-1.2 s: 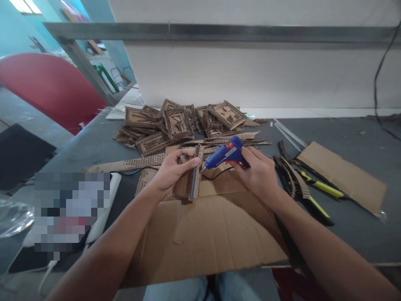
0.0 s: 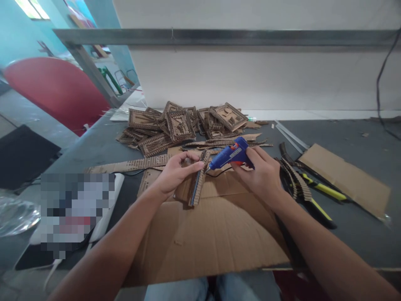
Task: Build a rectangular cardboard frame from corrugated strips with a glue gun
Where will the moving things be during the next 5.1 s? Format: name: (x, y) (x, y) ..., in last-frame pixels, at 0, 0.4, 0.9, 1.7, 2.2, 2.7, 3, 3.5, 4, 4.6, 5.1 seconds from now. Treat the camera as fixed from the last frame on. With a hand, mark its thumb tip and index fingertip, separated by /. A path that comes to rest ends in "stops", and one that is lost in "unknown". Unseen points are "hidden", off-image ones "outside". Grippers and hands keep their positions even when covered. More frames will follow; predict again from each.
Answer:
blue hot glue gun: (234, 154) (234, 153) (230, 156) (227, 158) (224, 162) (247, 144) (248, 142) (256, 140) (240, 154) (234, 148) (231, 149)
cardboard panel with corrugated edge: (191, 181) (191, 180) (188, 173) (187, 156) (191, 156) (209, 159) (214, 159) (216, 160) (210, 161) stops
left hand: (207, 164)/(198, 162) (206, 162)/(197, 161) (197, 154)/(186, 148) (181, 148)/(178, 140) (181, 147)/(185, 140) (202, 159)/(198, 152) (206, 163)/(200, 156) (208, 164)/(201, 161) (206, 162)/(198, 157) (204, 160)/(196, 159) (205, 160)/(196, 160)
right hand: (234, 159)/(237, 158) (236, 159)/(240, 158) (229, 164)/(244, 168) (215, 177)/(222, 169) (209, 176)/(217, 174) (230, 158)/(238, 156) (234, 154)/(242, 151) (240, 148)/(246, 151) (229, 162)/(238, 155) (228, 160)/(239, 162) (226, 161)/(237, 162)

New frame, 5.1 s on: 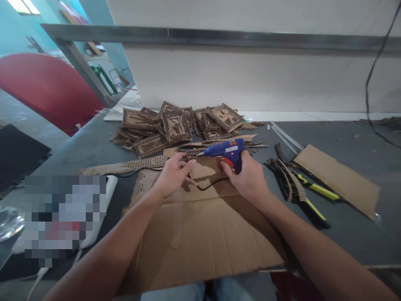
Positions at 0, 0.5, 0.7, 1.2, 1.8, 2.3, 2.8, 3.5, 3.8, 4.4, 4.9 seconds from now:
blue hot glue gun: (227, 150) (228, 150) (228, 150) (230, 148) (234, 146) (239, 144) (241, 143) (245, 140) (246, 140) (250, 139) (243, 152)
cardboard panel with corrugated edge: (204, 163) (204, 163) (204, 163) (202, 161) (203, 160) (204, 160) (202, 158) (201, 156) (200, 156) (199, 154) (208, 155)
left hand: (202, 162)/(193, 161) (198, 161)/(193, 160) (197, 161)/(193, 158) (197, 160)/(193, 156) (197, 159)/(191, 156) (195, 158)/(190, 155) (193, 156)/(187, 154) (192, 154)/(186, 153) (191, 154)/(184, 153) (189, 152)/(183, 153) (193, 153)/(187, 154)
right hand: (223, 163)/(234, 163) (225, 162)/(234, 163) (227, 162)/(233, 163) (231, 161)/(236, 161) (234, 158)/(239, 158) (237, 156)/(242, 157) (241, 155)/(245, 156) (242, 152)/(249, 155) (246, 152)/(251, 155) (249, 151)/(253, 153) (237, 161)/(242, 153)

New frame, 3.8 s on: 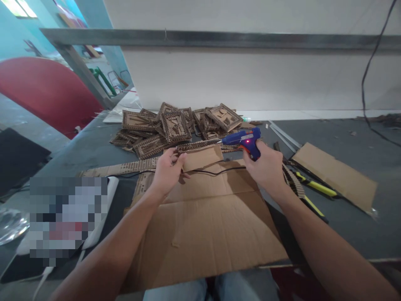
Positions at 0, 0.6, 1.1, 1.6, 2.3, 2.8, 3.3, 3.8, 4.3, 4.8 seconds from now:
blue hot glue gun: (245, 140) (249, 138) (242, 151) (231, 156) stops
cardboard panel with corrugated edge: (200, 156) (199, 154) (208, 155) (210, 162) (209, 163) (206, 163) (210, 172) stops
left hand: (190, 154)/(184, 153) (189, 152)/(183, 153) (193, 153)/(187, 154) (198, 158)/(194, 159) (199, 160)/(193, 153) (195, 155)/(189, 148) (201, 160)/(198, 152) stops
right hand: (245, 151)/(249, 154) (248, 150)/(251, 152) (236, 160)/(241, 152) (235, 155)/(235, 143) (236, 154)/(238, 145) (234, 157)/(231, 151) (222, 167)/(220, 160) (224, 165)/(221, 159) (224, 165)/(220, 161) (224, 165)/(222, 162)

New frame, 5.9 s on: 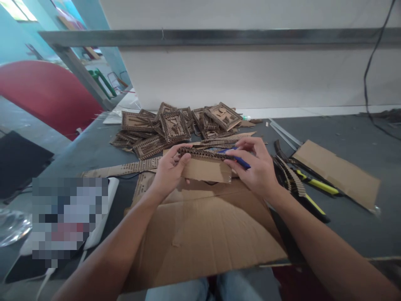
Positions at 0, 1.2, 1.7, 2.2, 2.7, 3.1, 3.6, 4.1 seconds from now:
cardboard panel with corrugated edge: (206, 166) (204, 166) (196, 155) (196, 157) (199, 161) (198, 150) (189, 168) (177, 205)
left hand: (193, 154)/(191, 147) (189, 152)/(187, 147) (179, 147)/(176, 145) (180, 148)/(178, 146) (184, 150)/(182, 148) (182, 150)/(177, 153) (173, 177)/(164, 180) (164, 216)/(153, 214)
right hand: (228, 160)/(226, 155) (237, 153)/(232, 156) (243, 146)/(243, 148) (245, 144)/(242, 141) (238, 147)/(237, 150) (260, 188)/(253, 189) (282, 197)/(276, 190) (285, 185)/(284, 181)

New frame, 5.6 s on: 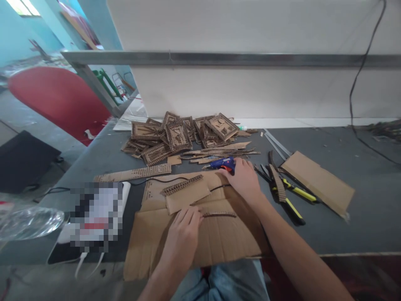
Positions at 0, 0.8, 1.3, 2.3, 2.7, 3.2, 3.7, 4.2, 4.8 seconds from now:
blue hot glue gun: (225, 165) (235, 155) (225, 162) (223, 168) (223, 168) (224, 167) (226, 165) (227, 163) (229, 161)
cardboard panel with corrugated edge: (186, 193) (190, 180) (192, 161) (193, 166) (194, 167) (194, 168) stops
narrow corrugated cardboard strip: (214, 215) (189, 176) (179, 153) (180, 155) (181, 156) (181, 157) (182, 156) stops
left hand: (199, 218)/(204, 219) (185, 173)/(183, 174) (193, 159)/(190, 155) (194, 162)/(195, 159) (194, 162)/(195, 158) (195, 163)/(196, 159) (195, 163)/(196, 160) stops
right hand: (223, 167)/(232, 161) (234, 161)/(236, 161) (224, 170)/(232, 163) (229, 174)/(235, 177) (229, 173)/(233, 176) (230, 173)/(234, 176) (231, 170)/(235, 174) stops

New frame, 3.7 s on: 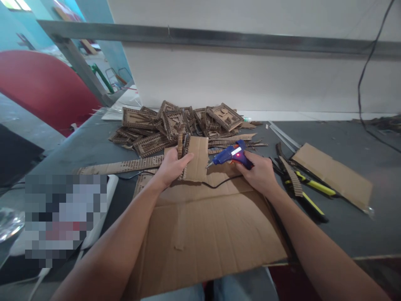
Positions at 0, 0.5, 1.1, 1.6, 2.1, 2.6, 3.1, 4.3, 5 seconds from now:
blue hot glue gun: (233, 154) (234, 152) (237, 150) (238, 148) (240, 147) (241, 147) (242, 146) (242, 148) (240, 152)
cardboard panel with corrugated edge: (195, 159) (195, 159) (196, 161) (196, 163) (196, 162) (197, 163) (197, 164) (197, 162) (205, 183)
narrow corrugated cardboard strip: (180, 145) (181, 145) (183, 145) (184, 145) (184, 144) (184, 145) (184, 146) (183, 144) (198, 160)
left hand: (196, 153)/(197, 151) (197, 154)/(197, 152) (198, 156)/(198, 154) (198, 157)/(198, 156) (200, 157)/(200, 156) (199, 157)/(199, 157) (200, 157)/(199, 156) (199, 157)/(197, 159) (208, 175)/(204, 174)
right hand: (237, 162)/(242, 166) (237, 160)/(244, 165) (237, 158)/(244, 163) (238, 158)/(244, 162) (237, 158)/(247, 162) (238, 157)/(248, 162) (241, 157)/(247, 161) (239, 157)/(246, 156) (204, 163)/(200, 150)

